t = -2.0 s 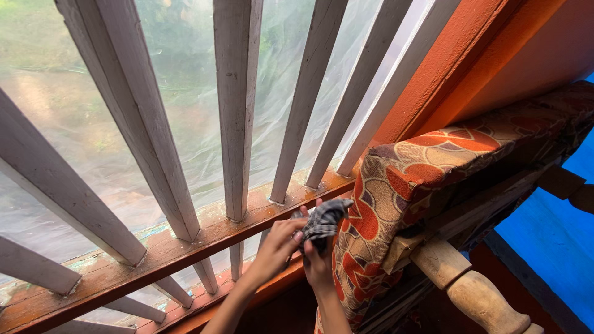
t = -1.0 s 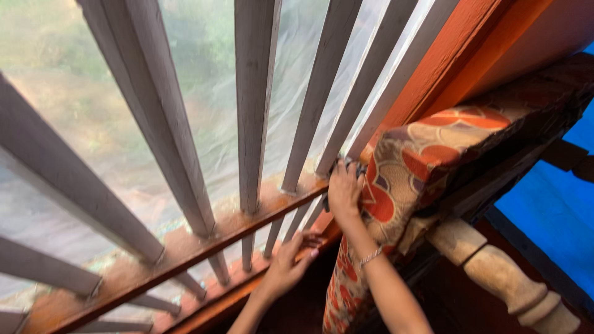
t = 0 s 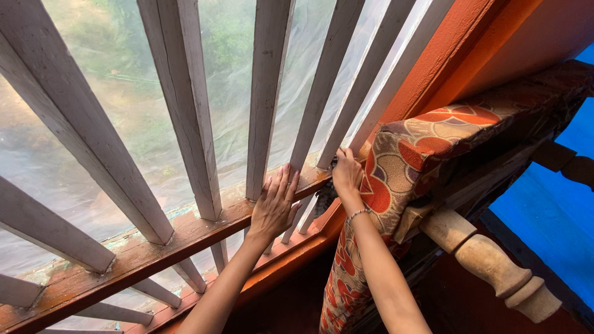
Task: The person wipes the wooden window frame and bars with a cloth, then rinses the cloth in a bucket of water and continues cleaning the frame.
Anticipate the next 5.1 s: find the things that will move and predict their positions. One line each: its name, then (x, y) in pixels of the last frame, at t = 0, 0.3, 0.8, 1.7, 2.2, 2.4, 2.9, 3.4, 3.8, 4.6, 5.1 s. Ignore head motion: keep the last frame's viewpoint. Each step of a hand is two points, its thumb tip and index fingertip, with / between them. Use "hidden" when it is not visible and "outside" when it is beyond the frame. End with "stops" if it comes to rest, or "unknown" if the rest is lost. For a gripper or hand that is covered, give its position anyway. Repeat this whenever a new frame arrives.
black and white checkered cloth: (327, 188) (327, 193) (299, 233) (324, 183) (307, 182) (298, 185) (301, 181) (303, 178) (299, 185) (294, 226) (296, 238)
left hand: (302, 204)/(296, 171) (303, 205)/(301, 172) (301, 225)/(292, 221) (295, 230)/(288, 201) (291, 236)/(290, 206) (294, 210)/(285, 181) (315, 146)/(302, 133) (315, 142)/(303, 131) (312, 139)/(301, 130) (312, 172)/(288, 144) (274, 251)/(273, 246)
right hand: (345, 161)/(339, 152) (338, 179)/(335, 172) (312, 247)/(315, 227) (299, 177)/(302, 168) (315, 175)/(312, 168) (305, 182)/(299, 155) (308, 179)/(308, 174) (312, 174)/(308, 161) (301, 199)/(299, 165) (296, 232)/(293, 219) (318, 241)/(307, 215)

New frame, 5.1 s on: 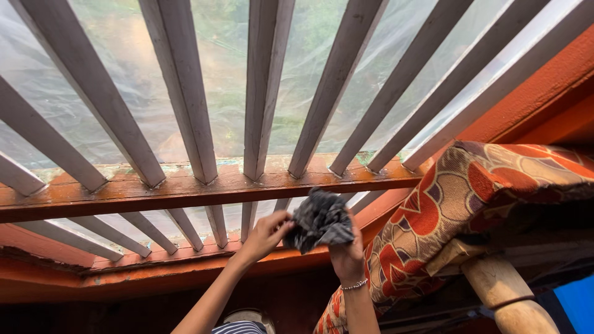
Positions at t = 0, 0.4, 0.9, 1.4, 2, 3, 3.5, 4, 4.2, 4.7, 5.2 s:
black and white checkered cloth: (319, 221) (310, 165) (314, 158) (310, 166) (307, 182) (324, 185) (287, 182) (305, 160) (310, 161) (279, 226) (270, 148)
left hand: (294, 226)/(295, 221) (282, 205)/(283, 184) (272, 205)/(272, 187) (267, 211)/(267, 194) (271, 224)/(272, 208) (235, 218)/(232, 211) (237, 220)/(233, 214) (240, 221)/(237, 214) (242, 220)/(241, 214) (285, 243)/(267, 208) (274, 160)/(267, 148)
right hand: (340, 231)/(338, 203) (300, 195)/(305, 159) (322, 174)/(309, 150) (312, 192)/(302, 160) (304, 198)/(295, 163) (313, 192)/(313, 181) (277, 197)/(273, 179) (312, 145)/(310, 150) (303, 158)/(303, 163) (288, 217)/(287, 212) (317, 184)/(323, 170)

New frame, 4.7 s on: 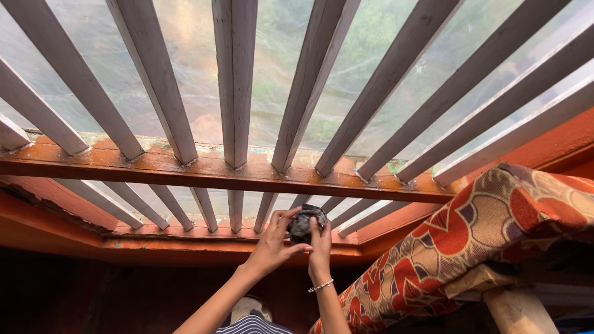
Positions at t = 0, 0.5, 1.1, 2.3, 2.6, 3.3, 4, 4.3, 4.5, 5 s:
black and white checkered cloth: (305, 225) (317, 148) (310, 164) (263, 234) (324, 148) (317, 160) (341, 215) (325, 217) (281, 211) (219, 235)
left hand: (310, 243)/(298, 205) (318, 160)/(314, 147) (314, 174)/(314, 161) (257, 213)/(254, 203) (321, 156)/(321, 146) (313, 160)/(312, 146) (353, 196)/(356, 191) (309, 201)/(316, 198) (277, 201)/(287, 193) (182, 235)/(199, 209)
right hand: (314, 217)/(314, 212) (353, 191)/(361, 179) (384, 128)/(391, 128) (384, 123)/(389, 129) (386, 126)/(390, 131) (385, 123)/(389, 130) (382, 117)/(384, 125) (384, 114)/(402, 111) (303, 221)/(323, 190) (239, 218)/(235, 206)

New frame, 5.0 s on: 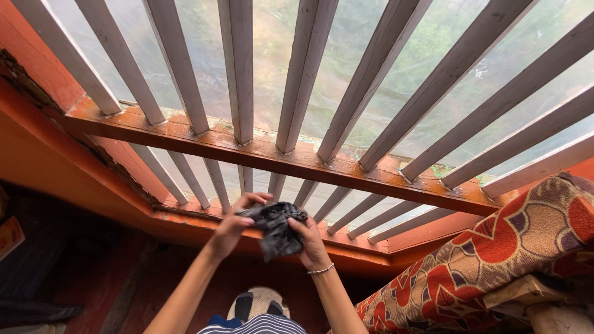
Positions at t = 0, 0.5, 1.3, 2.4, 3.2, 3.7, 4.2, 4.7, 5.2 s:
black and white checkered cloth: (277, 228) (326, 157) (334, 144) (320, 149) (376, 194) (209, 149) (273, 154) (278, 148) (358, 172)
left hand: (250, 221)/(266, 201) (328, 173)/(324, 156) (329, 161)/(335, 140) (319, 160)/(314, 146) (376, 204)/(372, 181) (207, 165)/(205, 154) (280, 168)/(285, 146) (280, 160)/(283, 142) (369, 187)/(370, 184)
right hand: (295, 216)/(289, 205) (394, 171)/(428, 156) (405, 131)/(448, 126) (404, 128)/(450, 127) (404, 127)/(447, 124) (405, 126)/(448, 125) (400, 124)/(445, 121) (404, 122)/(446, 119) (407, 125)/(454, 125)

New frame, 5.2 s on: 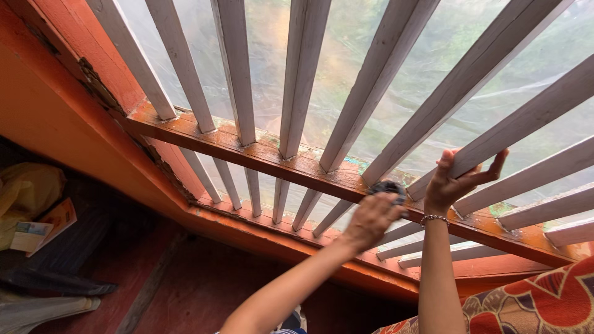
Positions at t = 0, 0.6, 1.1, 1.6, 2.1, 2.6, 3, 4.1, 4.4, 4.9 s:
black and white checkered cloth: (387, 194) (234, 172) (318, 146) (317, 160) (344, 192) (284, 167) (265, 168) (286, 173) (272, 151) (291, 161)
left hand: (397, 211)/(399, 208) (234, 172)/(217, 168) (316, 163)/(317, 159) (317, 182)/(316, 163) (330, 190)/(330, 185) (285, 178)/(283, 170) (257, 158)/(253, 149) (272, 195)/(278, 173) (270, 146)/(260, 134) (300, 172)/(299, 164)
right hand: (448, 152)/(503, 157) (453, 154)/(506, 158) (454, 156)/(509, 160) (458, 154)/(510, 160) (454, 157)/(510, 162) (450, 157)/(502, 159) (449, 158)/(501, 160) (466, 167)/(521, 175) (461, 174)/(515, 178) (465, 167)/(514, 169)

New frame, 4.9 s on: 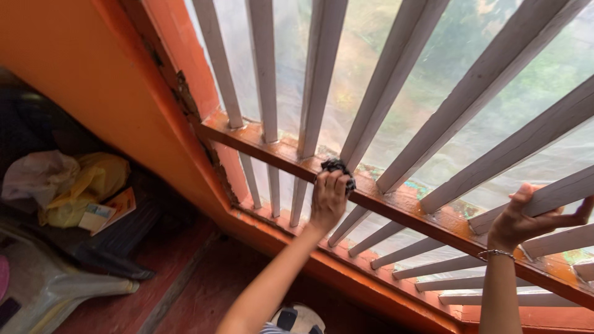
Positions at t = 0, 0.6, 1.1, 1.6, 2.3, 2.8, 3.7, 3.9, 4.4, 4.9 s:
black and white checkered cloth: (338, 173) (289, 124) (287, 139) (279, 145) (295, 168) (197, 129) (196, 136) (221, 140) (197, 139) (301, 184)
left hand: (345, 185)/(345, 177) (289, 133)/(283, 121) (286, 151)/(293, 137) (279, 156)/(280, 141) (293, 188)/(300, 173) (200, 129)/(195, 125) (192, 135)/(187, 133) (237, 148)/(227, 147) (213, 143)/(201, 137) (316, 190)/(300, 185)
right hand: (524, 197)/(583, 205) (519, 205)/(574, 211) (512, 197)/(571, 201) (510, 195)/(554, 194) (524, 198)/(519, 205) (517, 196)/(516, 198) (519, 198)/(515, 201) (515, 198)/(507, 202) (501, 195)/(508, 196) (495, 182)/(516, 179)

